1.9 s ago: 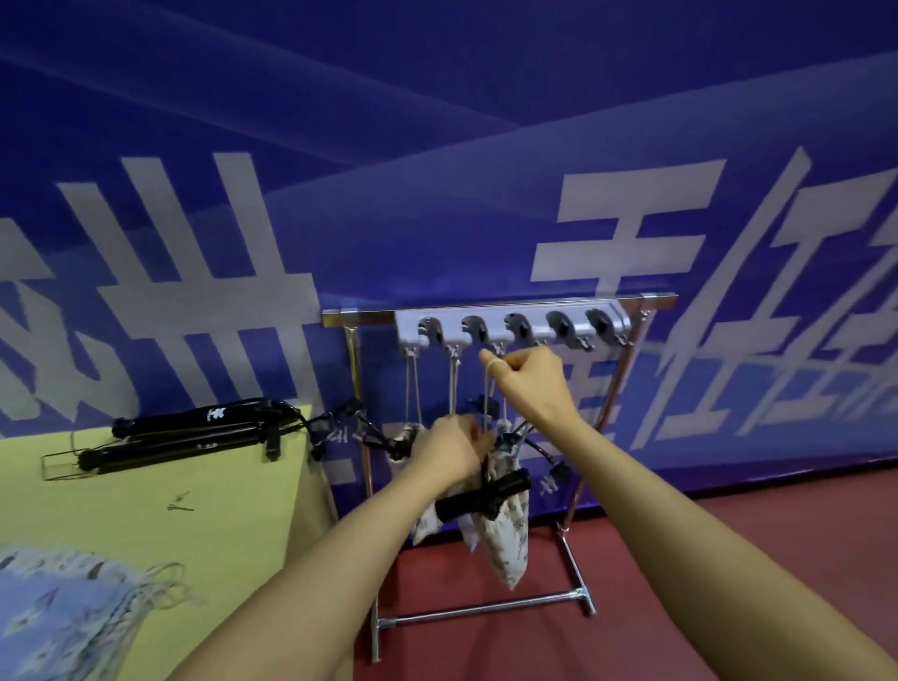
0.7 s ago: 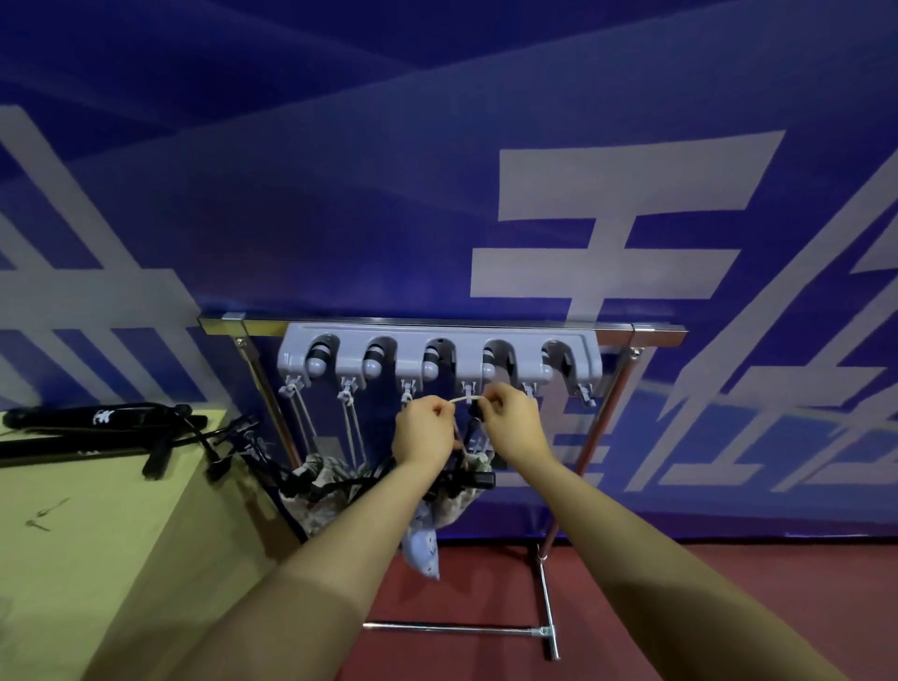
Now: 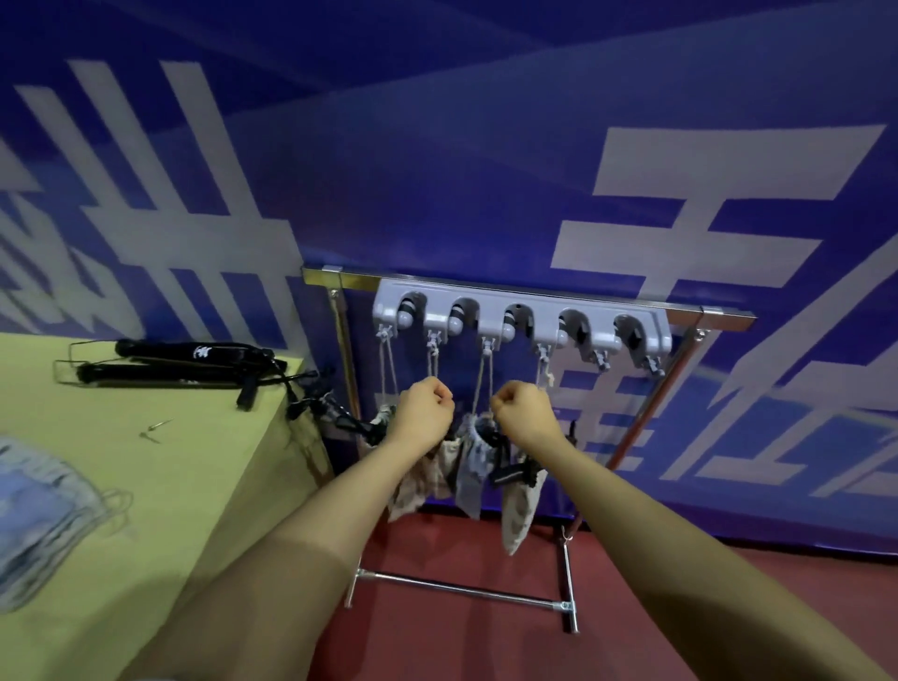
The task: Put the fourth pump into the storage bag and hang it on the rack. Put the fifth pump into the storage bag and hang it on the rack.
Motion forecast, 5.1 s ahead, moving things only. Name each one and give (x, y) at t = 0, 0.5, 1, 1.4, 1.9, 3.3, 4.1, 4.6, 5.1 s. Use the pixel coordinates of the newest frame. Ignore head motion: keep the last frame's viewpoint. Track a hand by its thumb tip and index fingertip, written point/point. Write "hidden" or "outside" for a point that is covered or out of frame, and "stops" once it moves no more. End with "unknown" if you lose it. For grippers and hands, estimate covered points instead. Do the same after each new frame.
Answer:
blue floral drawstring bag: (35, 517) (35, 517) (35, 517) (3, 549) (7, 555) (37, 538) (47, 527) (59, 537) (47, 547)
black hand pump: (166, 375) (166, 375) (166, 375) (166, 375) (166, 375) (166, 375) (166, 375) (169, 374) (182, 386)
left hand: (450, 397)/(455, 402) (222, 425)/(229, 433) (44, 494)/(59, 490) (59, 517)/(43, 531) (55, 487)/(34, 493) (45, 458)/(82, 394) (23, 429)/(47, 379) (55, 396)/(79, 373) (62, 397)/(81, 379)
right hand: (500, 399)/(500, 412) (290, 417)/(283, 433) (117, 465)/(114, 477) (97, 491)/(86, 490) (71, 475)/(60, 476) (167, 429)/(176, 433) (50, 433)/(50, 435) (146, 381)/(154, 361) (158, 386)/(177, 370)

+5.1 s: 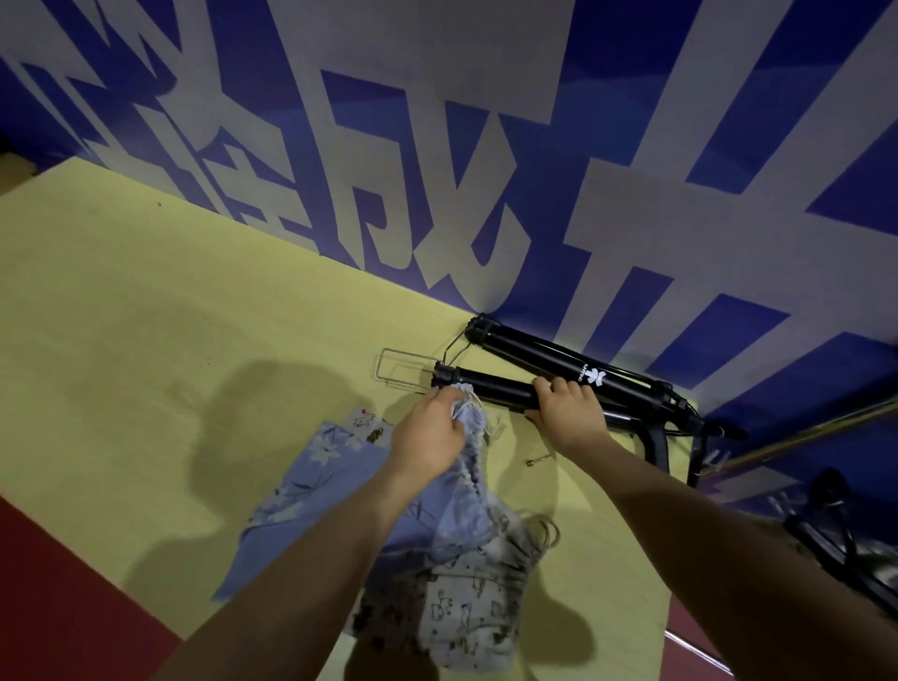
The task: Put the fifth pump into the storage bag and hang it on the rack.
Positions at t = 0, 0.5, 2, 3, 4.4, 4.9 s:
blue floral drawstring bag: (344, 498) (345, 503) (365, 543) (323, 517) (360, 531) (354, 524)
black hand pump: (533, 397) (546, 386) (535, 468) (534, 506) (562, 517) (549, 539)
left hand: (452, 413)/(460, 385) (450, 415)/(461, 384) (418, 453)/(457, 375) (475, 500)/(480, 465) (522, 509)/(541, 492) (510, 527)/(531, 506)
right hand: (526, 403)/(538, 380) (535, 407)/(547, 374) (524, 505)/(534, 466) (540, 540)/(581, 515) (700, 501)/(709, 495) (672, 494)/(678, 476)

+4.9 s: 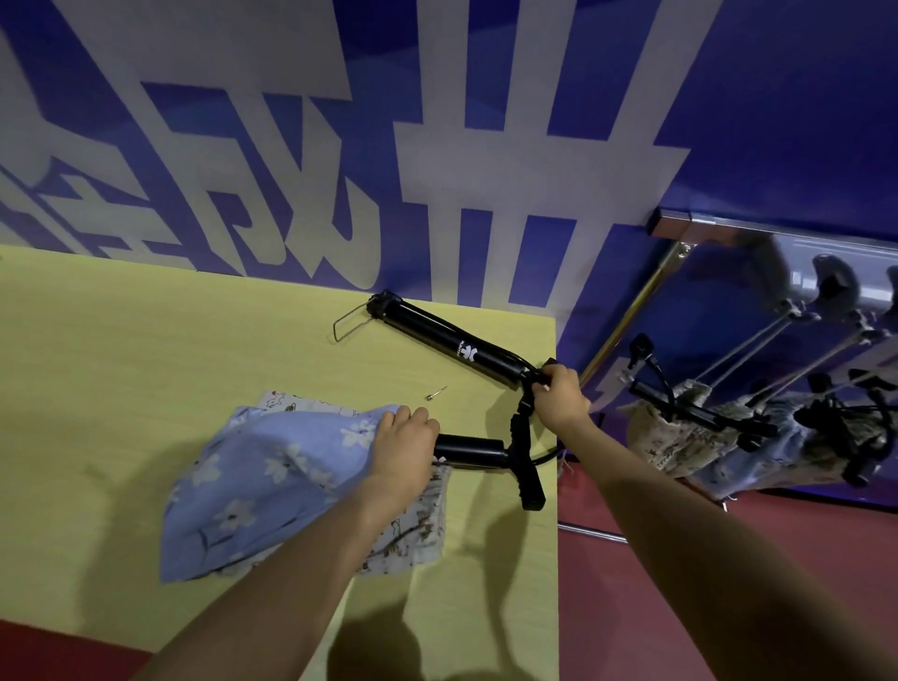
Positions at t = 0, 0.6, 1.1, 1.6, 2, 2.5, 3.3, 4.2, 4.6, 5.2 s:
blue floral drawstring bag: (274, 480) (254, 487) (313, 477) (294, 487) (310, 491) (295, 511) (265, 527) (300, 514) (361, 543) (638, 579)
black hand pump: (456, 451) (443, 419) (359, 307) (309, 311) (315, 335) (310, 331) (293, 342) (301, 341) (343, 371) (511, 416)
left hand: (415, 444)/(431, 424) (397, 428)/(411, 403) (355, 370)/(349, 347) (335, 343)/(313, 305) (340, 361)/(315, 323) (324, 361)/(306, 266) (331, 347)/(316, 296) (355, 236)/(328, 206) (387, 186)/(395, 209) (550, 232)/(496, 257)
right hand: (537, 382)/(542, 370) (547, 363)/(539, 364) (424, 372)/(442, 343) (368, 323)/(367, 344) (375, 332)/(353, 352) (379, 265)/(352, 284) (316, 103)/(322, 154) outside/(243, 75) outside unknown

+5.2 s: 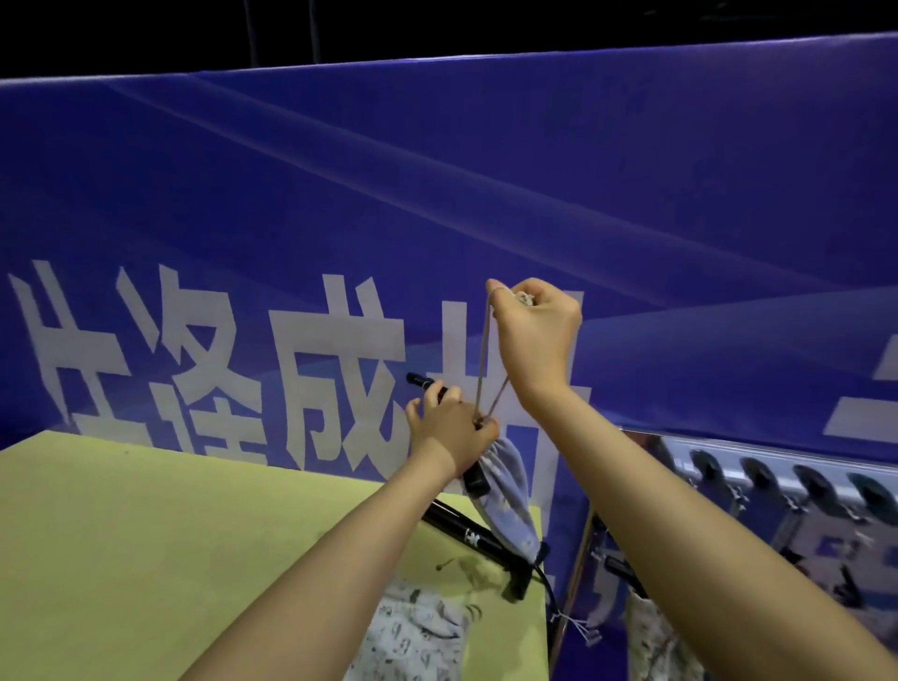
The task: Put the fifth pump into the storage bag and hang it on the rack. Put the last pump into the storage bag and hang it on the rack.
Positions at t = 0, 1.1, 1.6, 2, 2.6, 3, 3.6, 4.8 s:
blue floral drawstring bag: (505, 494) outside outside outside outside outside outside hidden
black hand pump: (476, 477) outside outside outside outside outside hidden hidden
left hand: (492, 411)/(474, 425) (745, 583)/(730, 604) outside outside outside (893, 534)/outside (862, 549)/(866, 555) (452, 624)/(454, 626)
right hand: (498, 280)/(506, 320) (790, 493)/(819, 552) outside outside outside outside outside (496, 604)/(488, 613)

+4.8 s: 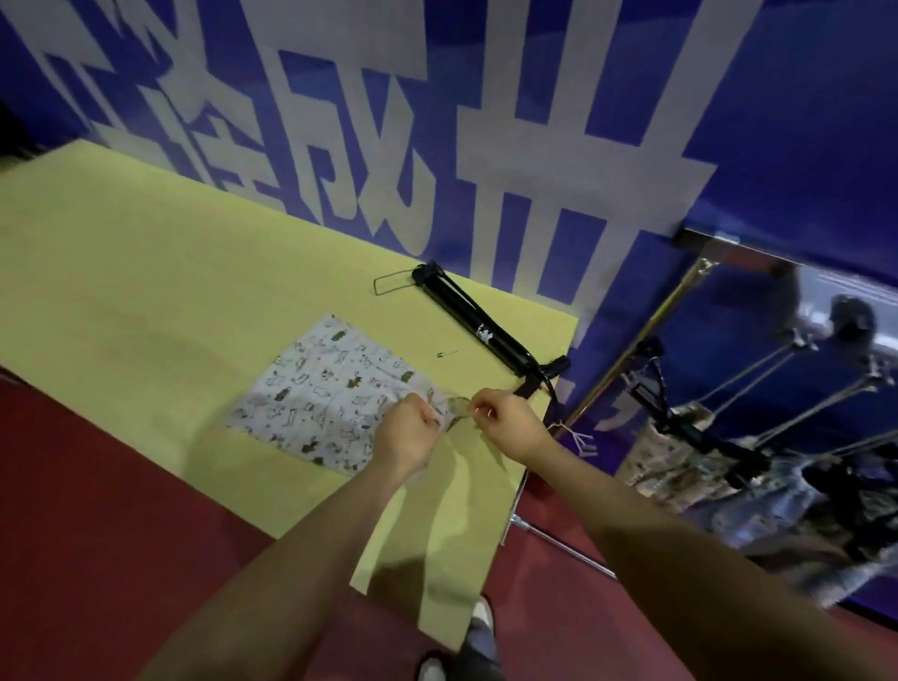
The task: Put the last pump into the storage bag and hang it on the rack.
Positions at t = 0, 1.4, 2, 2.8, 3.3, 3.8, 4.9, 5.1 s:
white patterned drawstring bag: (337, 397) (349, 390) (331, 382) (330, 372) (338, 371) (339, 373) (393, 341) (409, 339)
black hand pump: (480, 327) (480, 327) (480, 327) (480, 327) (476, 318) (484, 303) (498, 328) (513, 312)
left hand: (429, 416)/(430, 418) (341, 337)/(350, 300) (376, 328)/(376, 292) (377, 333)/(369, 283) (402, 301)/(402, 270) (402, 307)/(405, 277) (384, 301)/(423, 253) (397, 303)/(425, 264)
right hand: (481, 410)/(472, 415) (427, 329)/(426, 326) (456, 356)/(455, 356) (385, 330)/(388, 322) (459, 320)/(475, 302) (458, 301)/(478, 283) (471, 332)/(472, 304) (475, 309)/(462, 286)

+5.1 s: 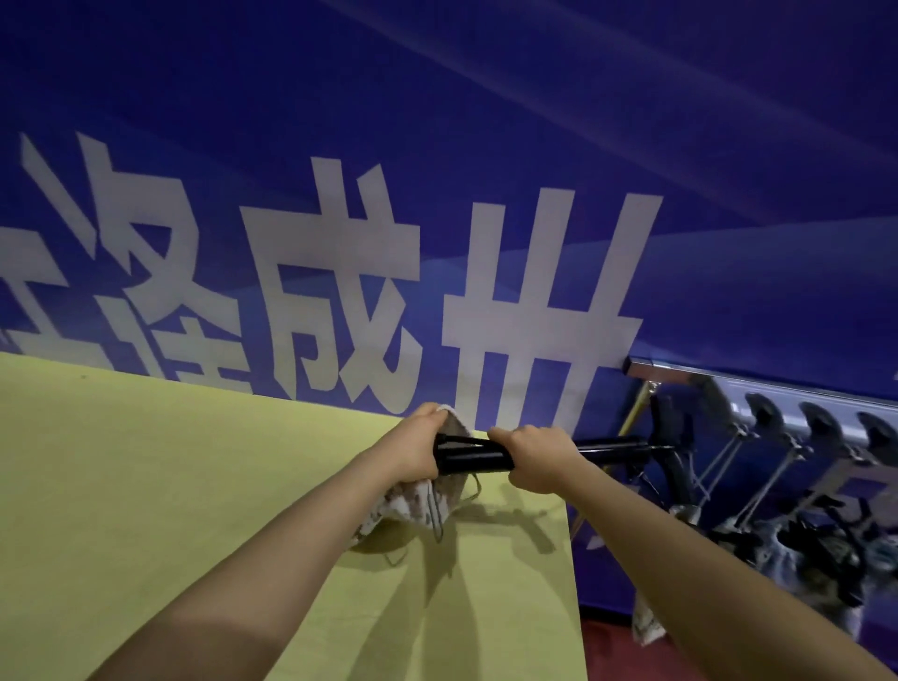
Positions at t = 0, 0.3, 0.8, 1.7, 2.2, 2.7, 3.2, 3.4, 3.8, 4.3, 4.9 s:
white patterned drawstring bag: (418, 498) (423, 504) (415, 485) (407, 496) (422, 496) (416, 499) (426, 494) (434, 502) (432, 499) (431, 482) (426, 486)
black hand pump: (540, 452) (527, 416) (490, 356) (439, 311) (397, 307) (386, 307) (409, 329) (438, 339) (422, 342) (390, 321) (432, 341)
left hand: (443, 467)/(457, 425) (451, 459)/(455, 432) (446, 411)/(430, 402) (427, 404)/(412, 382) (425, 386)/(408, 374) (415, 385)/(399, 377) (419, 405)/(400, 395) (436, 410)/(422, 402) (438, 424)/(417, 398) (421, 398)/(398, 387) (421, 419)/(401, 399)
right hand: (512, 457)/(492, 439) (495, 428)/(482, 413) (473, 418)/(478, 402) (449, 389)/(448, 397) (472, 433)/(483, 421) (473, 435)/(459, 436) (461, 398)/(446, 411) (450, 388)/(441, 404) (446, 390)/(441, 408) (469, 394)/(465, 402) (422, 351)/(429, 332)

